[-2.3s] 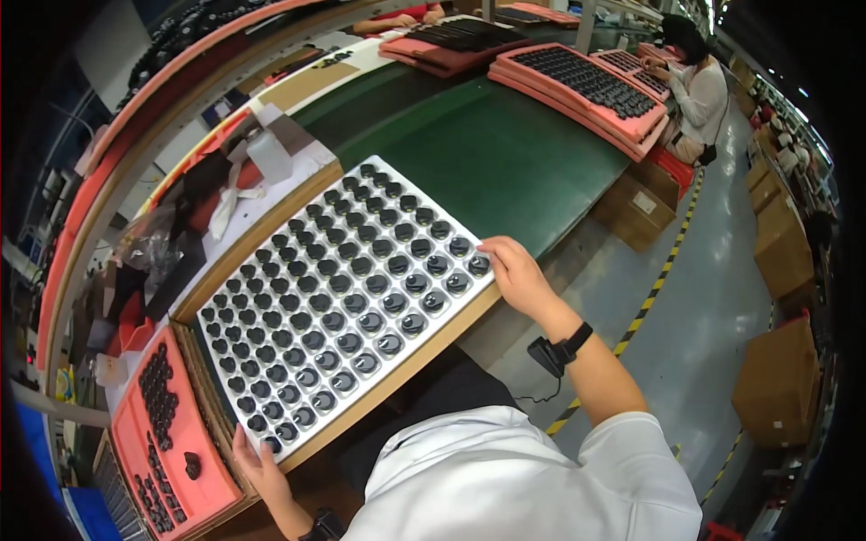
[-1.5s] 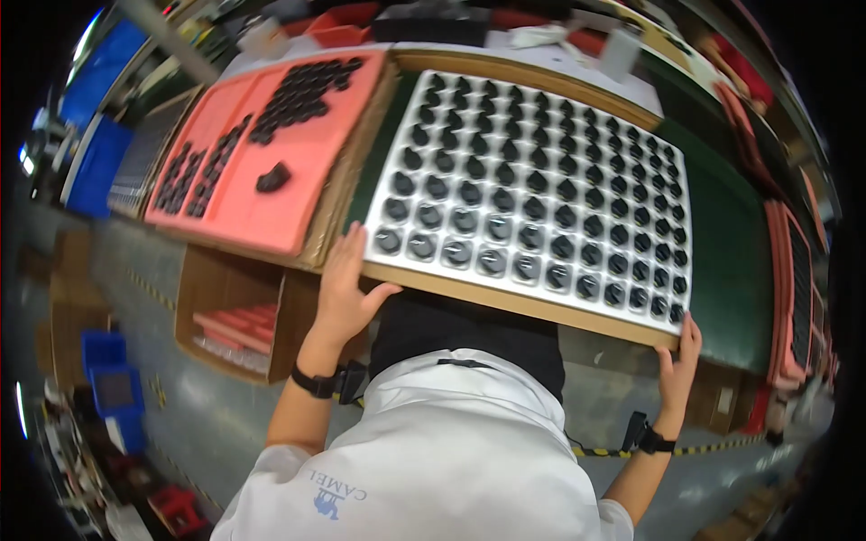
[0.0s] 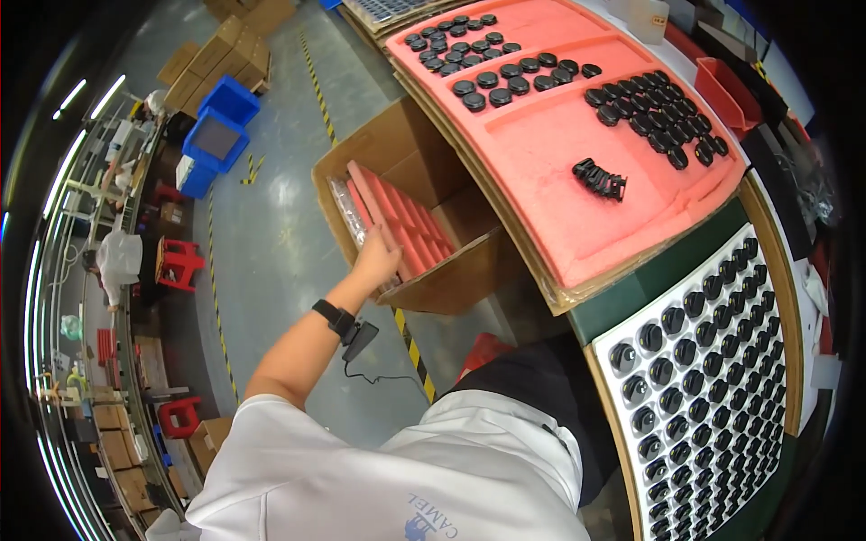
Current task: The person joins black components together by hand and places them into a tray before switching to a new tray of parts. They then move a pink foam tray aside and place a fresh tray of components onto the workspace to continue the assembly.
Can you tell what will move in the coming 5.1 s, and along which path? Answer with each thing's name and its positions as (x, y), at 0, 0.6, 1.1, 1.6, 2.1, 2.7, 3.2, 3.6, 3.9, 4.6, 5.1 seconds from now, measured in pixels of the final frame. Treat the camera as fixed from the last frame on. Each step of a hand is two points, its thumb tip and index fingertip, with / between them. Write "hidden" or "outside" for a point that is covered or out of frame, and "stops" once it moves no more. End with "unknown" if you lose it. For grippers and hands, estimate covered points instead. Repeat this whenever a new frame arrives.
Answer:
empty pink foam tray with ten compartments: (403, 223) (425, 204) (304, 238) (202, 242) (697, 215) outside outside outside outside stops
left hand: (398, 241)/(386, 230) (390, 219)/(387, 223) (213, 290)/(212, 289) (215, 360)/(216, 339) (374, 266)/(401, 215) (758, 457)/(783, 420) (716, 311)/(723, 296) (719, 306)/(714, 285) (725, 311)/(715, 291) (733, 292)/(717, 299) (738, 319)/(725, 326)

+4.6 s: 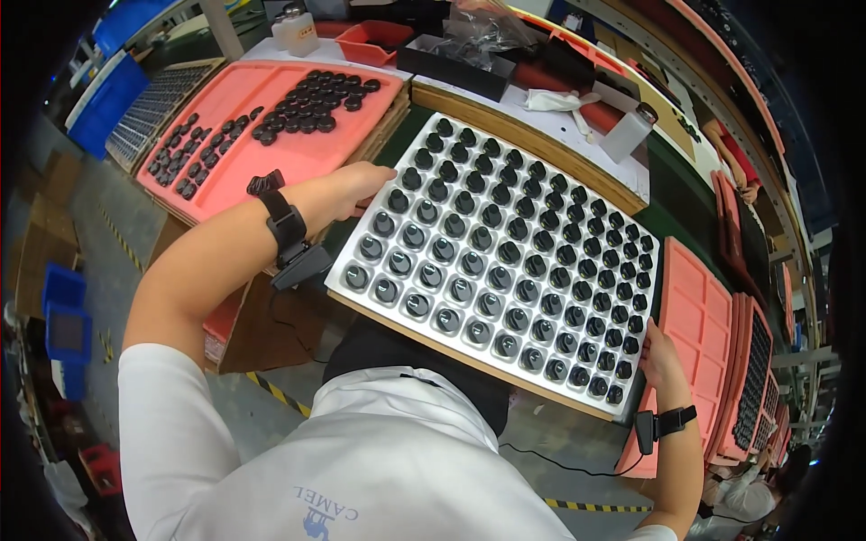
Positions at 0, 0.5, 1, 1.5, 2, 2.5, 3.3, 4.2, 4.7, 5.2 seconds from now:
white tray of black components: (511, 257) (529, 257) (546, 263) (567, 306) (649, 345) (659, 363) (661, 379) (679, 362) (678, 332) (661, 337)
left hand: (397, 173)/(397, 190) (420, 185)/(422, 200) (429, 183)/(433, 195) (455, 191)/(455, 203) (600, 193)/(594, 205) (643, 229)/(638, 233) (645, 229)/(629, 229) (575, 164)/(577, 177) (543, 149)/(539, 151) (494, 176)/(493, 164)
right hand: (650, 319)/(632, 327) (652, 304)/(631, 304) (655, 324)/(639, 322) (663, 401)/(650, 390) (683, 467)/(675, 452) (661, 487)/(658, 472) (659, 493)/(657, 475) (667, 467)/(662, 449) (644, 454)/(653, 448) (587, 453)/(609, 453)

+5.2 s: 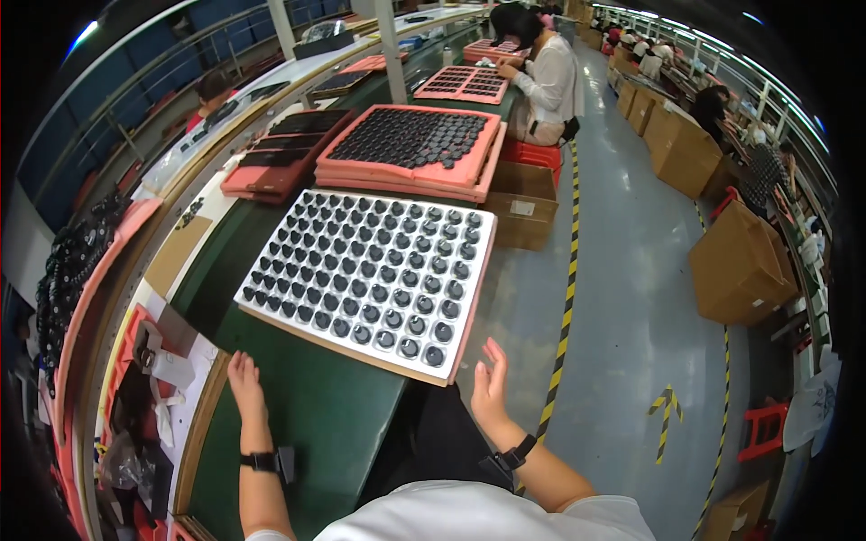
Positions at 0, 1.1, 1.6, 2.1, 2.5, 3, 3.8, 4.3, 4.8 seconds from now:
pink foam tray with loose black caps: (161, 472) (161, 472) (161, 472) outside outside outside (243, 501) (234, 509) (236, 519)
black claw hair clip: hidden hidden outside outside outside outside (285, 529) (285, 535) (282, 537)
left hand: (243, 361)/(237, 352) (248, 533)/(241, 527) outside outside outside outside outside outside outside
right hand: (477, 367)/(489, 343) (369, 450)/(352, 445) (333, 514)/(318, 517) (315, 523)/(299, 522) (225, 524)/(226, 527) (233, 513)/(218, 500) (345, 429)/(310, 408) (349, 435)/(316, 406) (344, 439)/(312, 413)

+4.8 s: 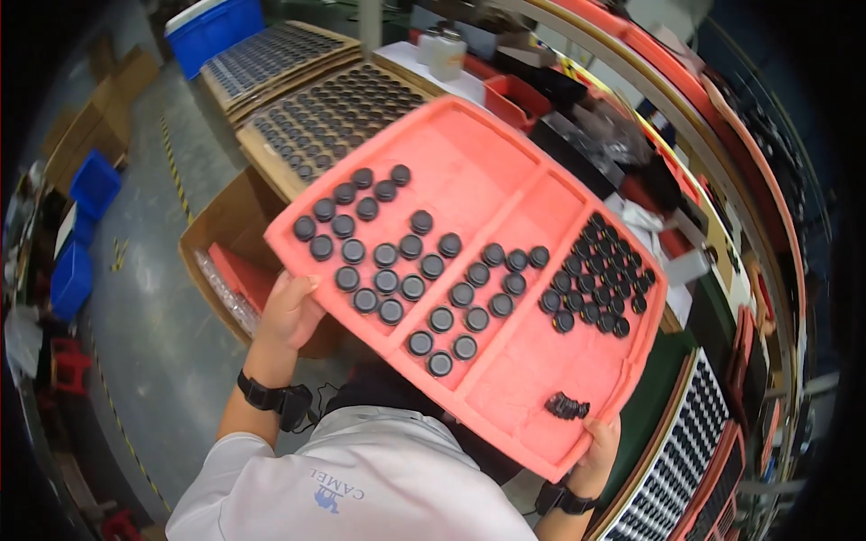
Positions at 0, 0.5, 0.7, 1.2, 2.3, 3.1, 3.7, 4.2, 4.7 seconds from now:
pink foam tray with loose black caps: (476, 281) (458, 274) (450, 268) (423, 243) (365, 173) (383, 195) (342, 153) (281, 79) (269, 73)
black claw hair clip: (567, 406) (540, 384) (519, 375) (429, 343) (366, 250) (481, 269) (561, 345) (566, 327) (547, 318)
left hand: (314, 277)/(326, 242) (294, 264)/(310, 237) (313, 287)/(326, 260) (354, 313)/(356, 269) (292, 240)/(293, 201) (310, 242)/(307, 209) (266, 203)/(266, 167) (223, 92)/(228, 83) (232, 97)/(233, 104)
right hand: (589, 421)/(598, 380) (565, 402)/(572, 359) (547, 392)/(553, 353) (488, 397)/(478, 379) (539, 300)/(539, 288) (466, 274)/(465, 255) (575, 329)/(572, 319) (583, 308)/(576, 299) (558, 295)/(556, 287)

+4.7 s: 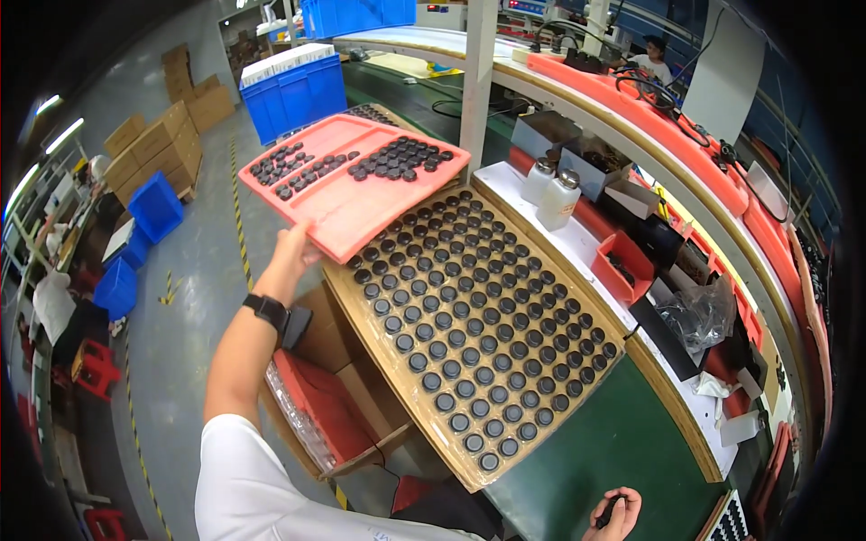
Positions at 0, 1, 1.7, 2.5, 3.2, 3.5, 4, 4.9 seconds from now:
pink foam tray with loose black caps: (352, 179) (369, 157) stops
black claw hair clip: (608, 511) (606, 494) (705, 480) (704, 424) (700, 387) stops
left hand: (312, 220)/(311, 223) (332, 231)/(323, 225) (366, 252)/(359, 243) (371, 249)/(364, 239) (357, 253)/(351, 242) (359, 252)/(349, 240) (347, 241)/(340, 238) (349, 236)/(344, 247)
right hand: (623, 498)/(623, 491) (629, 475)/(624, 467) (719, 469)/(718, 469) (717, 426)/(721, 425) (659, 415)/(674, 393) (568, 438)/(570, 413) (574, 431)/(575, 414) (572, 440)/(571, 418)

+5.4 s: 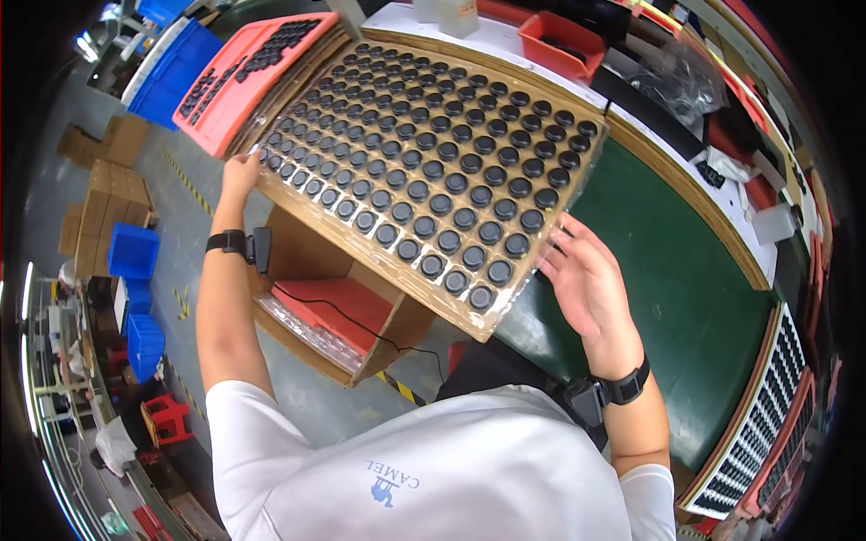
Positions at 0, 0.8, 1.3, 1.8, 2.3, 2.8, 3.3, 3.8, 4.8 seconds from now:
cardboard-backed clear tray of black caps: (426, 169) (427, 169) (440, 179) (488, 239) (526, 257) (639, 321) (640, 320) (632, 318) (651, 310)
left hand: (258, 150)/(252, 161) (250, 155)/(254, 158) (249, 170)/(260, 166) (279, 288)/(292, 261) (329, 319)/(332, 286) (521, 375)/(526, 335) (554, 357)/(552, 330) (551, 369)/(530, 336) (585, 381)/(587, 331)
right hand: (569, 236)/(552, 212) (552, 226)/(532, 219) (591, 231)/(565, 212) (655, 304)/(639, 278) (687, 345)/(683, 308) (717, 452)/(726, 425) (721, 434)/(724, 412) (705, 445)/(721, 429) (691, 450)/(713, 435)

